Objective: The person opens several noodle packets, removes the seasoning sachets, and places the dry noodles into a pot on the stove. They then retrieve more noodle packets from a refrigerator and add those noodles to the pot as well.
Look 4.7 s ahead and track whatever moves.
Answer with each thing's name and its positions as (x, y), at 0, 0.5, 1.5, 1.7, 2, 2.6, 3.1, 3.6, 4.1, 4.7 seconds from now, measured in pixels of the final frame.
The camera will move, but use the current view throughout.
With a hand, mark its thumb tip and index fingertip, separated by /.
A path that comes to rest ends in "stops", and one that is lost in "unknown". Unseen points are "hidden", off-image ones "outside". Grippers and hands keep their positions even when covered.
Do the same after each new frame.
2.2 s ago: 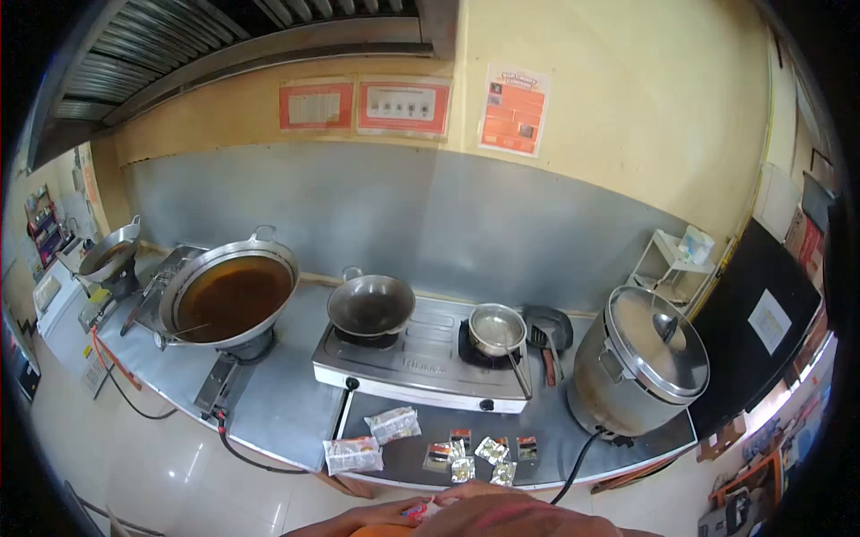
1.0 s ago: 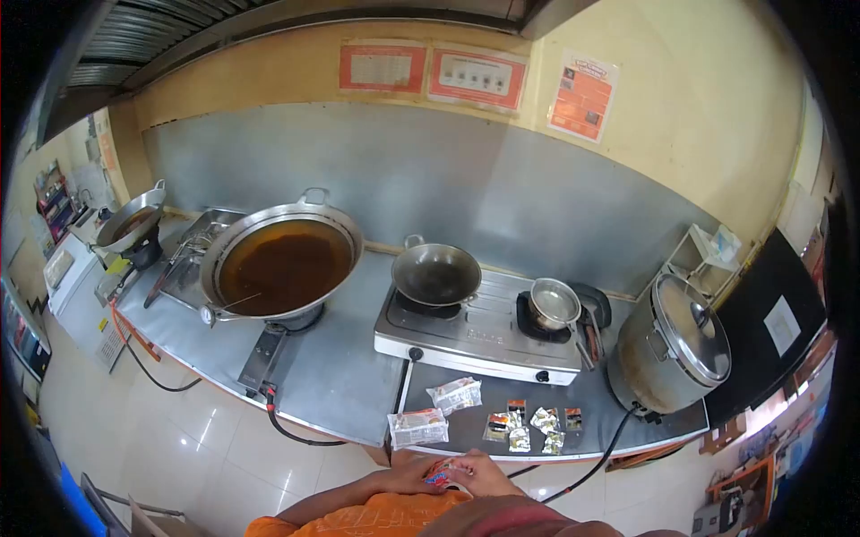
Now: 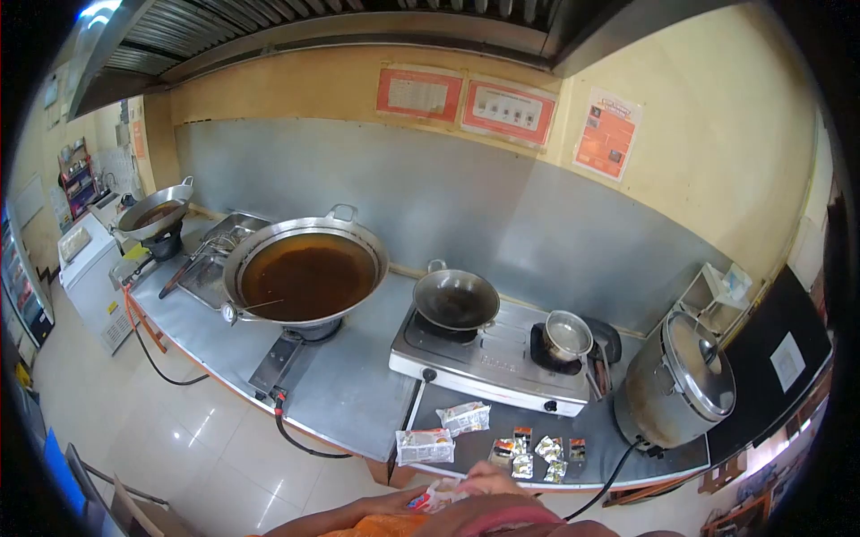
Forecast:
white and red noodle packet: (437, 497) (454, 497) (590, 358) (583, 352) (569, 351) (501, 436) (468, 457) (514, 435) (512, 433) (521, 425)
white and red noodle packet: (464, 418) (464, 418) (464, 418) (464, 418) (464, 418) (464, 418) (464, 418) (464, 418) (479, 413) (494, 418)
dry yellow noodle block: hidden hidden (603, 337) (602, 321) (592, 310) (565, 319) (566, 326) stops
left hand: (428, 521)/(435, 488) (451, 511)/(461, 486) (586, 381)/(580, 354) (578, 371)/(569, 346) (564, 371)/(552, 349) (498, 452)/(481, 435) (470, 469)/(443, 457) (508, 447)/(499, 432) (467, 431)/(476, 400) (484, 431)/(499, 394)
right hand: (466, 491)/(457, 488) (475, 495)/(473, 495) (614, 340)/(606, 332) (616, 319)/(608, 311) (609, 304)/(603, 297) (579, 319)/(576, 312) (586, 307)/(582, 299) (520, 446)/(510, 434) (513, 420)/(513, 415) (501, 413)/(497, 416)

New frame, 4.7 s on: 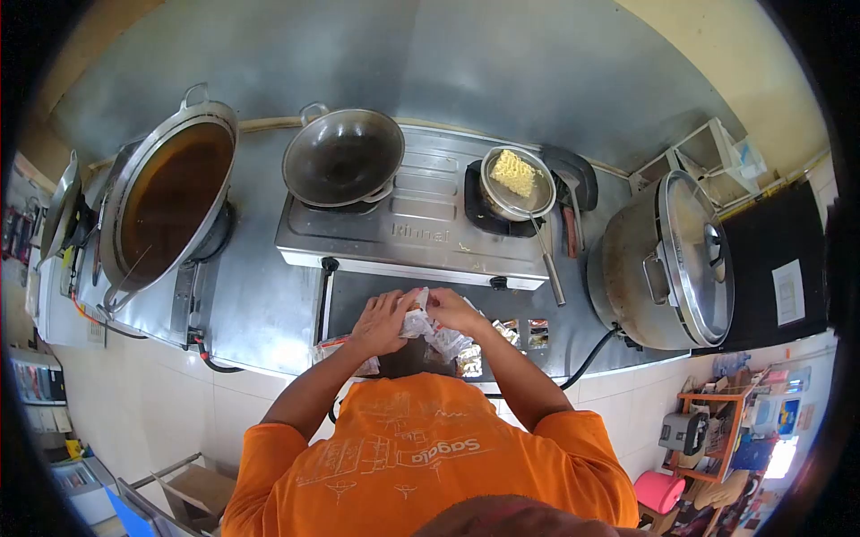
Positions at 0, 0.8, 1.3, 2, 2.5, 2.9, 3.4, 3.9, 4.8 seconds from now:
white and red noodle packet: (417, 317) (419, 314) (411, 300) (399, 300) stops
white and red noodle packet: (336, 352) (336, 352) (336, 352) (336, 352) (342, 354) (355, 354) (404, 339) (429, 331) (413, 335)
dry yellow noodle block: hidden (460, 311) (521, 177) stops
left hand: (404, 340)/(415, 290) (411, 337)/(408, 294) (405, 326)/(389, 282) (347, 383)/(337, 334) (351, 374)/(329, 334) (359, 369)/(351, 325) (395, 359)/(382, 308) (390, 323)/(402, 323) (375, 322)/(385, 320)
right hand: (424, 312)/(422, 313) (472, 305)/(479, 298) (545, 180)/(549, 172) (461, 317)/(451, 306) (367, 351)/(365, 346) (373, 358)/(372, 349) (431, 344)/(435, 335) (457, 330)/(455, 320) (445, 345)/(440, 339)

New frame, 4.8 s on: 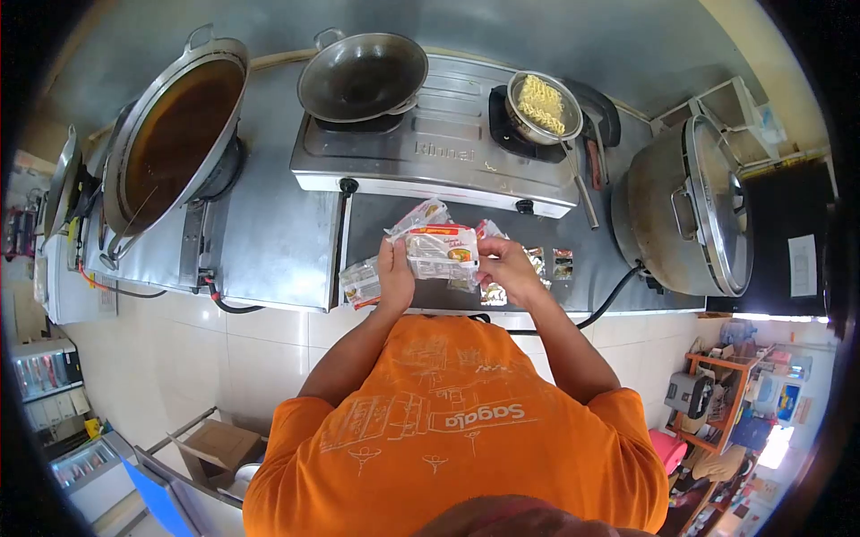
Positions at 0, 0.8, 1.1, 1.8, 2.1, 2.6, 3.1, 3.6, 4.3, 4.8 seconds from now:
white and red noodle packet: (442, 251) (440, 263) (445, 284) (454, 268) (458, 260) (452, 282) (446, 268) (438, 270) stops
dry yellow noodle block: hidden hidden hidden (455, 273) (465, 272) (483, 269) (577, 108) (550, 89) stops
left hand: (400, 241)/(410, 238) (440, 268)/(437, 244) (434, 273)/(436, 258) (443, 296)/(435, 236) (455, 281)/(450, 227) (436, 300)/(438, 248) (444, 286)/(438, 231) (439, 255)/(420, 210) (423, 252)/(402, 214) (411, 251)/(392, 215)
right hand: (475, 264)/(469, 258) (447, 274)/(456, 266) (452, 275)/(453, 264) (473, 246)/(466, 252) (480, 261)/(479, 246) (491, 274)/(500, 270) (601, 133)/(599, 121) (565, 109)/(562, 96) (566, 89)/(560, 83) (551, 85)/(546, 83)

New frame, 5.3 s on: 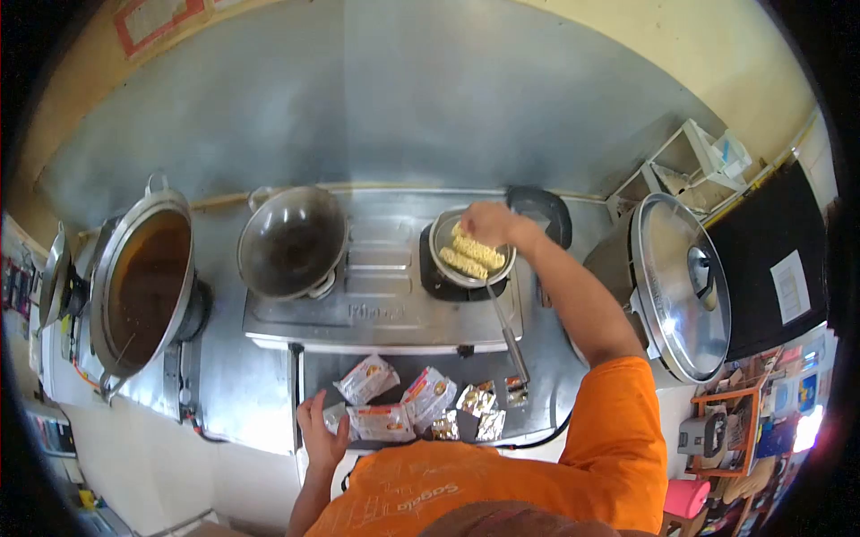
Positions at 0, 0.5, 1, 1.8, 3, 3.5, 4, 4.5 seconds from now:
white and red noodle packet: (333, 419) (332, 425) (327, 421) (340, 416) (360, 402) (369, 401) (351, 398) (351, 404)
dry yellow noodle block: (464, 232) (460, 261) stops
dry yellow noodle block: hidden hidden hidden hidden (354, 408) (361, 405) (350, 396) (498, 260)
left hand: (343, 419)/(323, 393) (333, 446)/(308, 411) (321, 448)/(306, 414) (334, 446)/(305, 410) (366, 436)/(329, 394) (366, 433)/(337, 397) (342, 431)/(313, 395) (344, 434)/(323, 399)
right hand: (474, 229)/(473, 227) (438, 373)/(429, 365) (365, 439)/(365, 426) (333, 441)/(334, 429) (366, 429)/(365, 425) (359, 430)/(364, 418) (358, 400)/(371, 389) (527, 255)/(525, 261)

